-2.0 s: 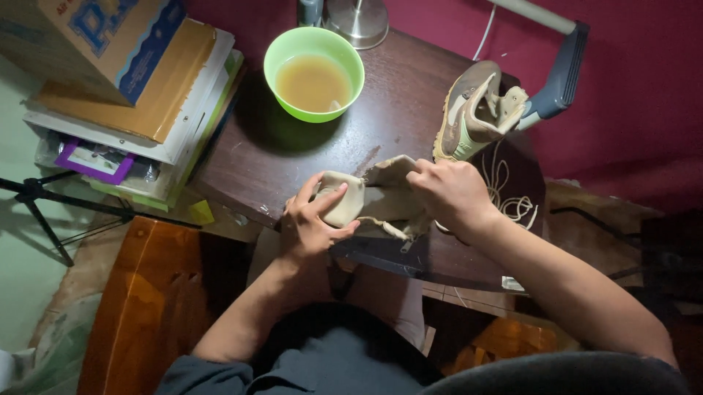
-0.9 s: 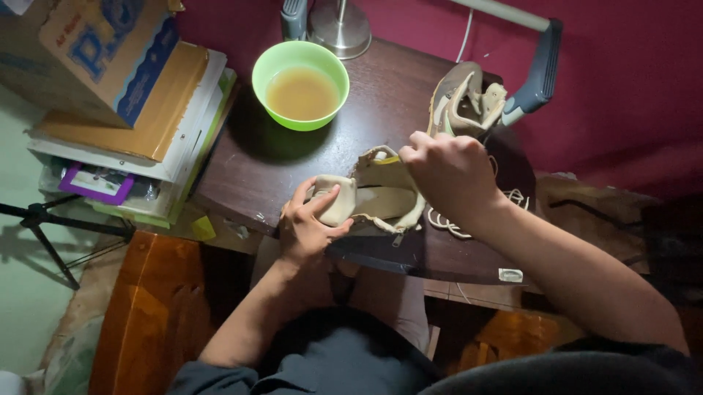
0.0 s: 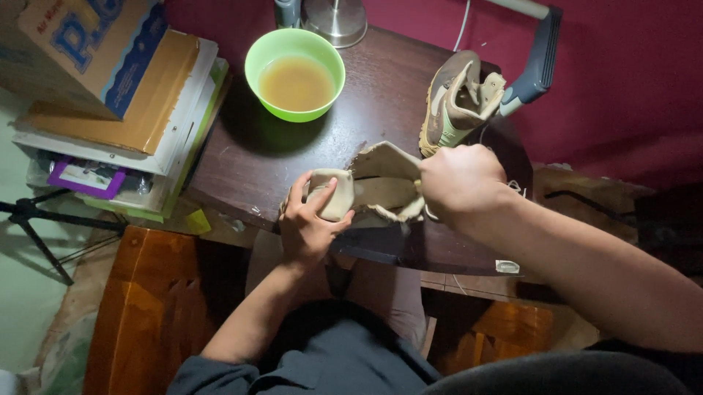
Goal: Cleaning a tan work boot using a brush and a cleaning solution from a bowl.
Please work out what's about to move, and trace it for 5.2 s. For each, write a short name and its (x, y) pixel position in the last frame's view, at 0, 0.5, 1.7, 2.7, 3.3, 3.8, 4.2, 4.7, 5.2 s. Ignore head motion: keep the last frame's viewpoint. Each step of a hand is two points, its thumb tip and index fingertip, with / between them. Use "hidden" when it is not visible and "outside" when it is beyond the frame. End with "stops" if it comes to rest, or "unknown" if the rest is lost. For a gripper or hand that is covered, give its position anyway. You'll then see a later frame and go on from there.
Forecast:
tan work boot: (362, 190) (361, 186) (368, 189) (376, 186) (376, 190) (372, 189) (372, 191) (370, 188) (377, 193)
yellow toothbrush: hidden hidden (450, 149) (419, 158) (406, 182) hidden hidden hidden hidden
left hand: (350, 214)/(334, 181) (353, 215)/(334, 180) (361, 213)/(344, 180) (364, 213)/(348, 180) (372, 222)/(355, 177) (357, 230)/(336, 166) (361, 222)/(318, 162) (358, 225)/(321, 160) (381, 217)/(364, 156)
right hand: (437, 190)/(444, 198) (397, 208)/(399, 208) (412, 165)/(417, 166) (460, 142)/(462, 148) (425, 189)/(429, 191) (394, 184)/(390, 182) (389, 192)/(385, 196) (389, 197)/(388, 201) (396, 195)/(392, 199)

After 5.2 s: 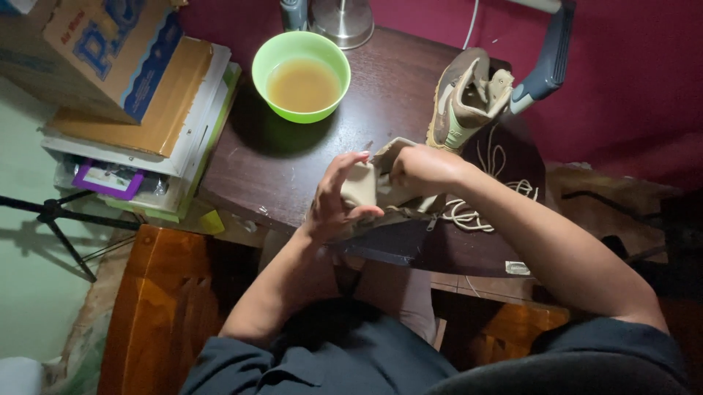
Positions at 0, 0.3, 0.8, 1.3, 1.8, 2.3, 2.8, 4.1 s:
tan work boot: (379, 190) (378, 186) (379, 186) (383, 182) (386, 186) (387, 200) (387, 194) (394, 204)
left hand: (383, 214)/(366, 153) (378, 207)/(356, 144) (376, 205)/(352, 145) (385, 214)/(360, 151) (361, 232)/(348, 166) (358, 226)/(360, 195) (360, 221)/(358, 188) (342, 228)/(369, 217)
right hand: (399, 192)/(396, 197) (399, 195)/(397, 201) (400, 198)/(398, 202) (434, 175)/(427, 182) (446, 173)/(449, 177) (450, 211)/(450, 213) (428, 228)/(430, 235) (448, 244)/(451, 232)

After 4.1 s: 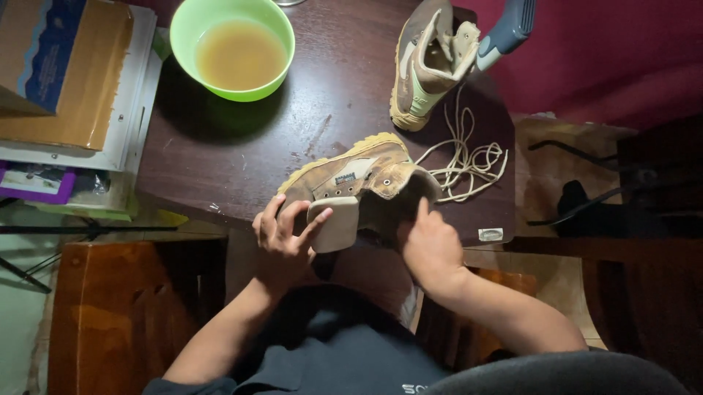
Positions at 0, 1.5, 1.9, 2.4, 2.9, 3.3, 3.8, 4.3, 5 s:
left hand: (306, 223)/(334, 211) (323, 240)/(339, 226) (328, 230)/(335, 209) (315, 217)/(329, 200) (306, 218)/(324, 198) (316, 219)/(331, 199) (309, 217)/(322, 199) (313, 221)/(331, 200) (312, 223)/(322, 201)
right hand: (422, 226)/(424, 213) (424, 251)/(427, 260) (415, 255)/(420, 266) (414, 241)/(421, 252) (413, 233)/(418, 244) (414, 234)/(418, 245) (415, 235)/(416, 244) (412, 231)/(417, 244) (422, 224)/(413, 230)

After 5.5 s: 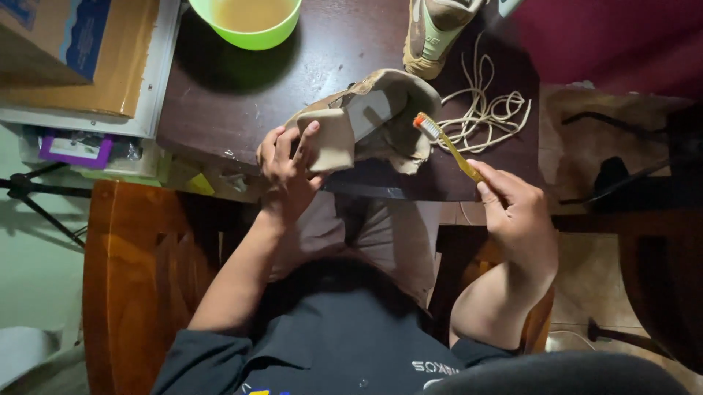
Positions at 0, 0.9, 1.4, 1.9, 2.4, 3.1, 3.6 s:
tan work boot: (360, 125) (364, 123) (362, 115) (364, 113) stops
yellow toothbrush: (453, 150) (418, 146) hidden hidden hidden hidden hidden
left hand: (329, 167)/(316, 123) (314, 164)/(324, 128) (322, 153)/(323, 117) (319, 153)/(325, 116) (320, 147)/(328, 116) (318, 147)/(325, 116) (315, 147)/(322, 113)
right hand: (479, 183)/(462, 160) (444, 183)/(426, 149) (410, 154)/(405, 158) (413, 155)/(410, 162) (418, 154)/(415, 162) (407, 139)/(406, 149) (417, 148)/(414, 156)

